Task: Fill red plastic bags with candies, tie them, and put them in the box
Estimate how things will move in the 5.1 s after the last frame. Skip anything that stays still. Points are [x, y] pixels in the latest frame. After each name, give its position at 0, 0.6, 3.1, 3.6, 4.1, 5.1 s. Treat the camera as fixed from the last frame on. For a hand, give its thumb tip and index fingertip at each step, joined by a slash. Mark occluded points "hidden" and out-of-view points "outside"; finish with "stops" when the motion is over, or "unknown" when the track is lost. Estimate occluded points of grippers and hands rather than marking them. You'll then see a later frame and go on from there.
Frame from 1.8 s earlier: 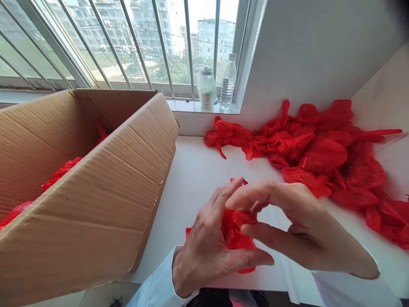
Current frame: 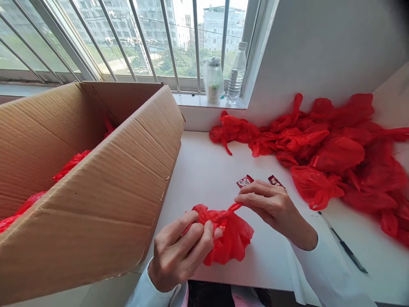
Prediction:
red plastic bag of candies: [227, 235] [222, 234] [148, 117] [113, 162] [125, 157] [111, 138]
left hand: [209, 228]/[211, 227] [187, 252]/[190, 257] unknown
right hand: [247, 200]/[238, 202] [244, 222]/[231, 203] outside [73, 121]/[86, 124] [39, 94]/[47, 95] [291, 252]/[271, 226]

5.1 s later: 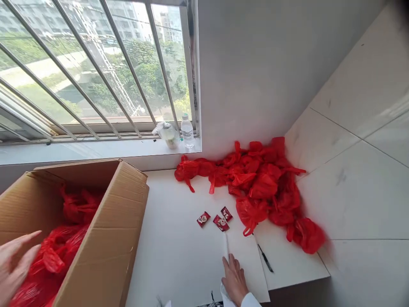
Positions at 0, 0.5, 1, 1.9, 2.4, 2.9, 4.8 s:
red plastic bag of candies: [189, 170] [189, 170] [188, 191] [186, 250] [184, 244] [184, 230] [184, 230]
right hand: [231, 282]/[223, 261] [244, 207]/[243, 202] unknown

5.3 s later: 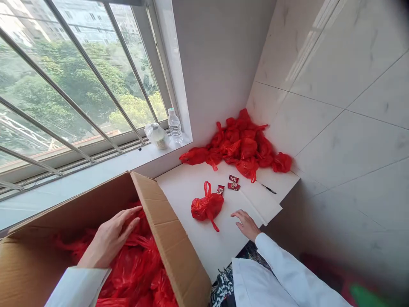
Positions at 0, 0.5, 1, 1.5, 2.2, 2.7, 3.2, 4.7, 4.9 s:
black and clear pen: [268, 188] [268, 188] [266, 185] [280, 192] [283, 184] [251, 189] [253, 191] [252, 191] [255, 186]
black pen cap: [273, 192] [273, 192] [275, 196] [277, 201] [249, 220] [250, 216] [251, 216] [250, 215] [248, 215]
left hand: [143, 216]/[145, 207] [236, 213]/[238, 207] [260, 212]/[260, 202] [255, 215]/[255, 210] [251, 218]/[252, 222] [250, 214]/[248, 214] [250, 212]/[248, 212] [250, 211]/[248, 212] [244, 207]/[244, 210]
right hand: [231, 219]/[223, 217] [245, 205]/[238, 203] [270, 187]/[267, 185] [277, 197]/[277, 195] [274, 185]/[276, 187] [243, 191]/[245, 193] [244, 193]/[247, 196] [244, 193]/[246, 195] [248, 189]/[250, 191]

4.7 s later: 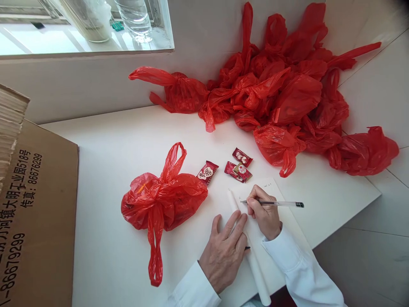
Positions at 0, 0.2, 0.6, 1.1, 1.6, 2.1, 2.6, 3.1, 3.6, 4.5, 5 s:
red plastic bag of candies: [164, 201] [164, 201] [164, 201] [164, 201] [164, 201] [171, 205] [165, 217] [163, 230] [172, 237] [169, 270] [169, 277]
black and clear pen: [273, 203] [290, 198] [325, 283] outside outside [302, 192] [294, 201] [311, 221] stops
black pen cap: [247, 248] [241, 251] [224, 260] [228, 306] [242, 303] [276, 272] [303, 249] [324, 231] stops
left hand: [249, 246]/[244, 245] [240, 242]/[236, 248] [236, 265]/[237, 253] outside/[230, 300] outside [140, 224]/[142, 206] [137, 243]/[137, 239] [121, 259]/[125, 257] [130, 282]/[140, 258] outside outside
right hand: [248, 198]/[253, 206] [264, 196]/[267, 203] [263, 276]/[276, 286] outside outside [304, 193]/[295, 188] [292, 195]/[284, 187] [168, 220]/[169, 223] [176, 250]/[161, 238] outside outside

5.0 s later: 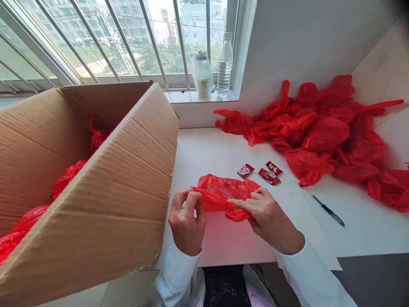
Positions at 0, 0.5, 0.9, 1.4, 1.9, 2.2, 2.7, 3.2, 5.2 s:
red plastic bag of candies: [225, 195] [230, 201] [236, 197] [232, 197] [228, 195] [222, 196] [226, 196] [239, 197] [233, 193]
red and gold wrapped candy: hidden hidden hidden hidden hidden hidden [229, 199] [245, 206] [221, 178]
left hand: [194, 200]/[202, 203] [187, 213]/[192, 179] [214, 211]/[233, 215] [211, 203]/[208, 207] [210, 212]/[205, 187] [202, 199]/[207, 186] [192, 208]/[201, 188] [215, 188]/[221, 185] [219, 193]/[227, 190]
right hand: [250, 209]/[230, 207] [255, 216]/[251, 185] [259, 210]/[243, 182] [251, 202]/[258, 206] [259, 203]/[249, 197] [235, 192]/[229, 195] [246, 208]/[230, 197] [254, 211]/[245, 201] [240, 202]/[231, 195]

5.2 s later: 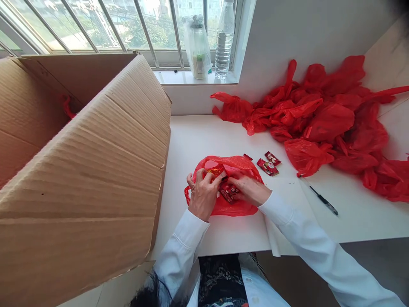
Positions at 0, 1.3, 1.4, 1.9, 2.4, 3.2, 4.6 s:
red plastic bag of candies: [228, 185] [230, 194] [230, 194] [226, 193] [228, 192] [223, 194] [244, 197]
red and gold wrapped candy: [215, 171] [213, 179] [213, 179] [213, 179] [213, 179] hidden [218, 197]
left hand: [214, 185]/[222, 182] [214, 194]/[217, 191] [214, 193]/[218, 191] [206, 204]/[214, 186] [211, 198]/[216, 185] [228, 207]/[233, 195] [197, 184]/[183, 161]
right hand: [236, 194]/[225, 187] [242, 194]/[233, 188] [243, 196]/[236, 191] [248, 186]/[242, 189] [247, 192]/[242, 183] [243, 193]/[236, 186] [286, 169]/[276, 157]

